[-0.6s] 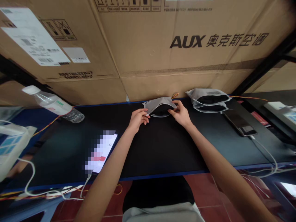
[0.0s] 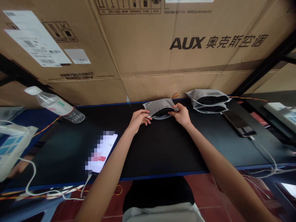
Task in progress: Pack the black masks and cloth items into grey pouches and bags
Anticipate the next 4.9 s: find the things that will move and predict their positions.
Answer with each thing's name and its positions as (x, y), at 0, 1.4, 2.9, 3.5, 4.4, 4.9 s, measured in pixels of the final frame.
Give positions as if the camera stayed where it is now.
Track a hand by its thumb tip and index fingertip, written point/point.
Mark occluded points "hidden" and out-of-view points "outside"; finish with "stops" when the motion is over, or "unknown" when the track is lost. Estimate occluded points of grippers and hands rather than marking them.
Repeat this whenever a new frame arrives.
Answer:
grey drawstring pouch: (161, 109) (162, 107) (160, 108) (158, 107) (156, 107) (155, 108)
left hand: (149, 116)/(150, 113) (153, 120)/(152, 113) (153, 117)/(149, 111) (147, 114)/(145, 109) (144, 113)/(141, 109) (143, 115)/(142, 108)
right hand: (168, 111)/(172, 109) (157, 120)/(154, 121) (160, 117)/(159, 119) (162, 115)/(161, 116) (162, 115)/(161, 115) (162, 117)/(161, 110)

